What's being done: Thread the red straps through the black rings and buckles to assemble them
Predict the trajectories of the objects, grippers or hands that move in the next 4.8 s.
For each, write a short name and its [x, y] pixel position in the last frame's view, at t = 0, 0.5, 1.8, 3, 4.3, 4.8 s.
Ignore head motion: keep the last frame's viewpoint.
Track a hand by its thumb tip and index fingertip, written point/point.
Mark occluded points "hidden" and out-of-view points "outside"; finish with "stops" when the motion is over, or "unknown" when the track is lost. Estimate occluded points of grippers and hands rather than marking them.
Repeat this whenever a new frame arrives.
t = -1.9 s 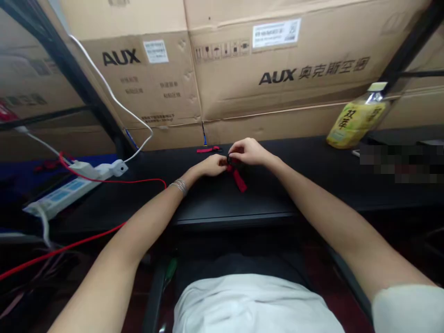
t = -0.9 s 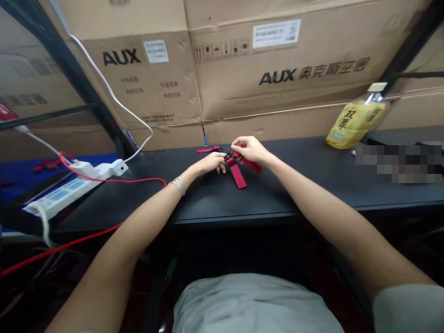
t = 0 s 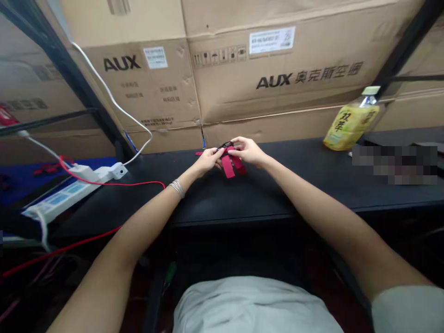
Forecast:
red strap with black buckle: [227, 165] [217, 165] [217, 166] [223, 170] [243, 174] [243, 171]
left hand: [226, 148]/[225, 156] [221, 148]/[224, 153] [223, 159]/[223, 156] [225, 159]/[224, 161] [225, 172]/[219, 173] [226, 172]/[222, 174]
right hand: [227, 153]/[229, 145] [226, 156]/[227, 146] [232, 149]/[232, 143] [230, 149]/[233, 147] [230, 162]/[226, 162] [227, 157]/[226, 155]

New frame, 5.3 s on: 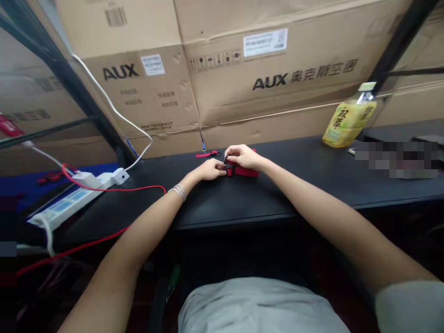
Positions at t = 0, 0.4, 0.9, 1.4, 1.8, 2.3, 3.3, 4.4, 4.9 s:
red strap with black buckle: [243, 171] [242, 172] [243, 172] [242, 172] [242, 171] [241, 170] [235, 180] stops

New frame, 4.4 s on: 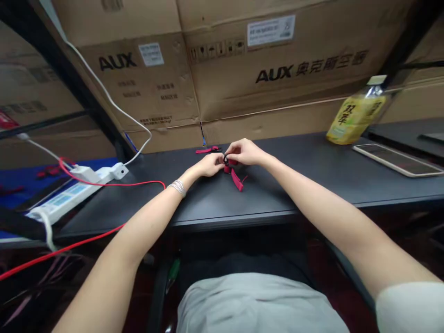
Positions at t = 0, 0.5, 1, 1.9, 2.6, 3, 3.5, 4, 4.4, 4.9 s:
right hand: [228, 158]/[226, 157] [228, 159]/[226, 158] [229, 149]/[228, 148] [228, 162]/[224, 162] [229, 144]/[227, 143] [228, 162]/[224, 163] [231, 162]/[227, 162] [231, 159]/[227, 158] stops

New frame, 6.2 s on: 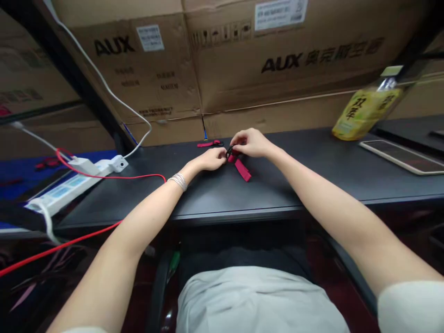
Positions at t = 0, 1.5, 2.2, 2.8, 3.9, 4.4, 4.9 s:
red strap with black buckle: [241, 168] [241, 170] [233, 161] [227, 155] [213, 151] [212, 150] [209, 146]
red strap with black ring: [237, 148] [238, 146] [245, 141] [245, 134] [243, 150] stops
left hand: [225, 160]/[227, 161] [225, 162]/[226, 162] [226, 160]/[227, 163] [225, 163]/[223, 163] [199, 153]/[203, 150] [197, 149]/[201, 146] [195, 143]/[203, 142]
right hand: [236, 149]/[231, 147] [233, 149]/[241, 157] [231, 134]/[232, 130] [239, 140]/[235, 131] [253, 155]/[249, 150] [251, 154]/[250, 151] [250, 149]/[249, 149]

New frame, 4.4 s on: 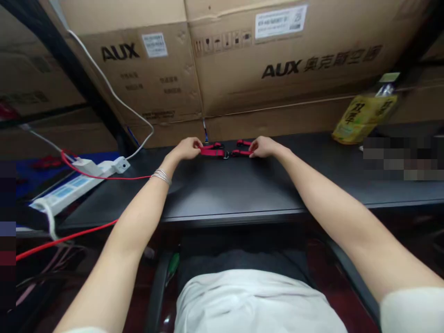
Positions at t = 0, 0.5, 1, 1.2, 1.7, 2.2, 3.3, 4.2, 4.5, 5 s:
red strap with black buckle: [212, 153] [210, 149] [210, 151] [209, 150] [210, 148] [209, 157] [217, 159] [223, 164] stops
red strap with black ring: [241, 153] [240, 151] [238, 154] [238, 155] [239, 155] [236, 156] [232, 162] [237, 166] stops
left hand: [198, 152]/[202, 149] [196, 146]/[203, 145] [197, 150]/[202, 148] [197, 151]/[201, 147] [199, 151]/[200, 150] [195, 161]/[201, 158] [225, 167]/[226, 160] [230, 170]/[230, 165] [229, 169]/[229, 163] [230, 168]/[229, 161]
right hand: [251, 157]/[249, 154] [250, 152]/[249, 152] [250, 156]/[248, 153] [249, 157]/[247, 152] [251, 159]/[246, 153] [250, 157]/[244, 154] [240, 165]/[241, 163] [235, 168]/[235, 167] [234, 167]/[236, 166] [232, 164]/[233, 163]

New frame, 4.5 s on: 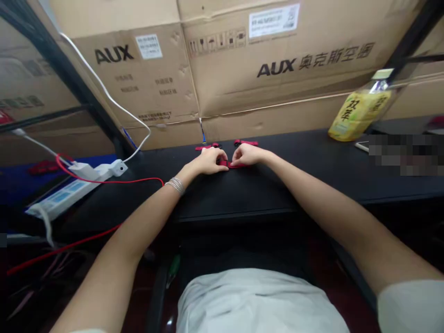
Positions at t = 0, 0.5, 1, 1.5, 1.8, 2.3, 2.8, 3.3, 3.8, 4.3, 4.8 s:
red strap with black buckle: [221, 163] [222, 162] [222, 162] [222, 162] [222, 162] [221, 162] [222, 162] [221, 163] [221, 164] [211, 166] [210, 167]
red strap with black ring: [237, 166] [237, 164] [238, 163] [236, 164] [236, 164] [236, 164] [237, 163] [236, 161] [236, 161] [243, 159] [252, 158]
left hand: [227, 169]/[227, 163] [228, 168]/[226, 161] [230, 168]/[228, 164] [229, 168]/[227, 163] [228, 168]/[227, 164] [228, 168]/[227, 164] [230, 168]/[226, 162] [229, 160]/[224, 166] [227, 160]/[226, 163] [213, 165]/[212, 165] [216, 168]/[214, 167]
right hand: [232, 167]/[234, 166] [230, 164]/[231, 163] [233, 163]/[232, 162] [232, 164]/[232, 162] [231, 165]/[232, 163] [230, 166]/[233, 163] [232, 163]/[237, 163] [228, 162]/[236, 160] [232, 163]/[237, 161] [233, 161]/[232, 154] [220, 169]/[218, 162]

